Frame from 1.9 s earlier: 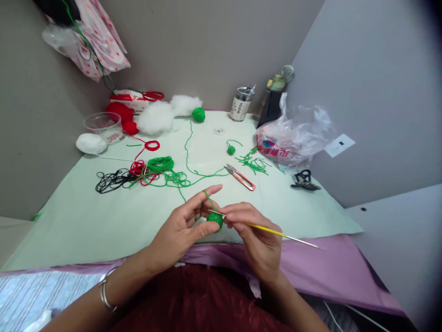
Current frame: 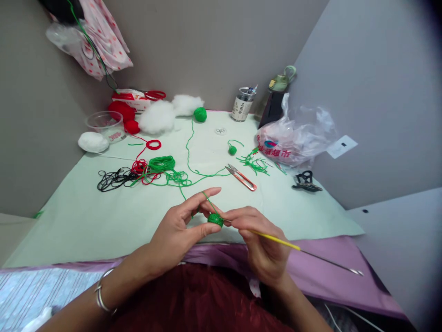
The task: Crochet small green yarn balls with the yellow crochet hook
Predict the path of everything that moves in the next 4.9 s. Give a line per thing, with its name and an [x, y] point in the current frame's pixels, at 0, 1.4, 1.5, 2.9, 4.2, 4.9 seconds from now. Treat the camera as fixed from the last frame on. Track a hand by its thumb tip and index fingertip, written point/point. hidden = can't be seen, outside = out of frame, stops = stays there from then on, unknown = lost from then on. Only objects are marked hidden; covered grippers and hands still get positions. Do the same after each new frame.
yellow crochet hook: [276, 240] [261, 251] [243, 262] [261, 224] [268, 223] [257, 245]
small green crocheted ball: [215, 219] [214, 216] [216, 216] [207, 217] stops
left hand: [221, 226]/[221, 189] [224, 222]/[218, 186] [223, 215]/[218, 188] [217, 219]/[210, 191] [211, 209]/[211, 206] [214, 212]/[216, 198]
right hand: [238, 228]/[227, 226] [226, 225]/[219, 219] [224, 228]/[219, 219] [233, 217]/[226, 214] [236, 215]/[228, 212] [226, 221]/[216, 215]

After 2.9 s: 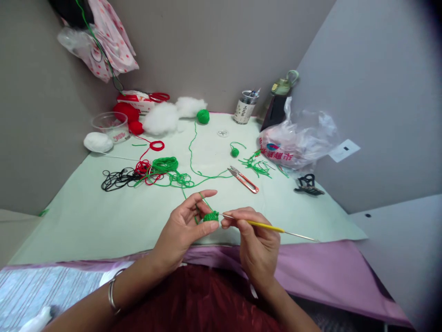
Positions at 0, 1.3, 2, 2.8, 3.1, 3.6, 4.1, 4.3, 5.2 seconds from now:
yellow crochet hook: [265, 226] [272, 226] [261, 247] [273, 197] [276, 209] [267, 209] [253, 220] [245, 230] [238, 157]
small green crocheted ball: [211, 219] [211, 216] [214, 217] [211, 221] [210, 220] [211, 222] [214, 224] [212, 224] [196, 165]
left hand: [221, 221]/[214, 192] [216, 211]/[215, 208] [218, 214]/[220, 200] [216, 211]/[220, 207] [216, 210]/[219, 206] [217, 210]/[220, 208] [220, 222]/[214, 179] [218, 222]/[210, 177] [197, 160]/[186, 125]
right hand: [237, 219]/[231, 216] [240, 216]/[233, 213] [230, 222]/[221, 216] [253, 194]/[245, 196] [251, 206]/[244, 205] [240, 205]/[234, 205] [225, 216]/[219, 213] [220, 220]/[214, 215] [209, 152]/[203, 146]

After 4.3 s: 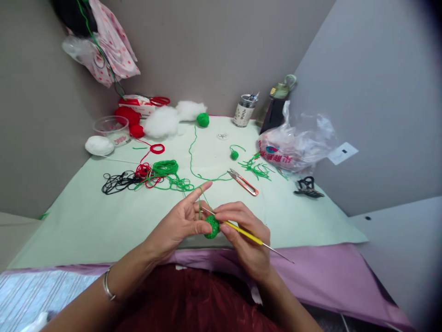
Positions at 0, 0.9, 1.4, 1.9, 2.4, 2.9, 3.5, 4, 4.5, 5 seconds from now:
yellow crochet hook: [244, 233] [237, 162] [211, 138] [196, 146] [196, 140] [194, 139] [222, 167] [233, 214] [258, 188] [237, 222]
small green crocheted ball: [211, 227] [196, 169] [178, 141] [174, 152] [180, 156] [177, 154] [192, 180] [207, 192] [198, 197] [203, 203]
left hand: [218, 225]/[210, 181] [196, 165]/[186, 130] [172, 128]/[181, 124] [177, 138]/[186, 139] [176, 149]/[185, 154] [180, 151]/[171, 132] [193, 173]/[187, 140] [208, 181]/[197, 158] [199, 182]/[212, 166] [210, 183]/[215, 174]
right hand: [219, 224]/[213, 218] [208, 157]/[202, 151] [189, 133]/[185, 131] [179, 144]/[172, 139] [186, 141]/[181, 138] [180, 141]/[175, 140] [197, 166]/[190, 162] [212, 189]/[198, 175] [235, 185]/[226, 187] [219, 198]/[208, 187]

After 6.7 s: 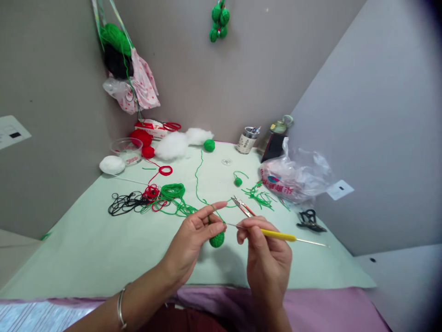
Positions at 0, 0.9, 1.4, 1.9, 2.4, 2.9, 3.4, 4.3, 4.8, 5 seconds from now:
yellow crochet hook: [278, 235] [265, 250] [230, 233] [185, 223] [204, 225] [223, 203] [253, 180] [236, 187] stops
small green crocheted ball: [217, 239] [216, 246] [201, 227] [177, 203] [194, 206] [208, 195] [202, 201] [212, 194] [209, 200] [213, 204]
orange thread snips: [244, 208] [244, 208] [244, 208] [242, 202] [206, 207] [220, 219] stops
left hand: [229, 222]/[226, 204] [228, 220]/[229, 209] [218, 205]/[209, 213] [181, 183]/[181, 196] [199, 186]/[196, 198] [222, 183]/[216, 187] [211, 181]/[212, 191] [212, 191]/[216, 188] [216, 197]/[215, 199] [218, 194]/[222, 196]
right hand: [247, 226]/[237, 225] [238, 230]/[232, 224] [233, 216]/[232, 203] [245, 200]/[238, 202] [202, 209]/[204, 209] [216, 200]/[217, 208] [244, 175]/[241, 176] [230, 185]/[228, 196] [230, 187]/[228, 197] [227, 188]/[226, 197]

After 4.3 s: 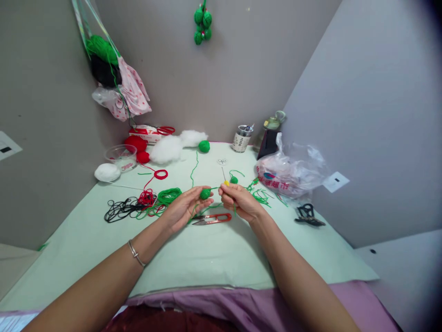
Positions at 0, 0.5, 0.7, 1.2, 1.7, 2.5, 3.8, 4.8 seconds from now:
small green crocheted ball: [205, 194] [201, 200] [204, 204] [207, 198] [205, 197] [199, 197] [201, 197] [205, 199]
left hand: [205, 192]/[208, 188] [208, 197]/[208, 199] [209, 194]/[214, 196] [210, 194]/[214, 195] [206, 191]/[212, 193] [203, 195]/[206, 194] [207, 194]/[208, 194] [210, 195]/[203, 198]
right hand: [221, 184]/[220, 195] [219, 185]/[219, 196] [217, 187]/[217, 196] [223, 182]/[222, 189] [223, 182]/[222, 188] [221, 184]/[219, 189] [221, 183]/[220, 189] [224, 181]/[223, 186]

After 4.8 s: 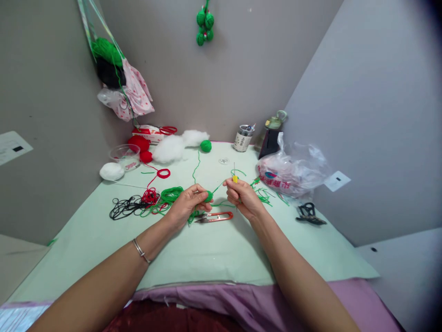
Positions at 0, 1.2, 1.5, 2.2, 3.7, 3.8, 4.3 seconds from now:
yellow crochet hook: [235, 182] [238, 157] [234, 174] [208, 200] [285, 175] [286, 176] [260, 166]
small green crocheted ball: [208, 196] [216, 166] [225, 164] stops
small green crocheted ball: hidden [231, 180] [231, 182] [232, 162] stops
loose green yarn bundle: [171, 194] [171, 194] [171, 194] [171, 194] [146, 164] [141, 162] [162, 165]
left hand: [213, 193]/[205, 196] [207, 193]/[210, 189] [217, 212]/[221, 209] [195, 175]/[190, 192] [143, 154]/[135, 157] [140, 152]/[131, 156] [163, 156]/[155, 157]
right hand: [226, 180]/[225, 185] [226, 159]/[228, 157] [228, 173]/[230, 170] [192, 208]/[194, 211] [285, 160]/[287, 171] [286, 159]/[288, 171] [239, 162]/[239, 160]

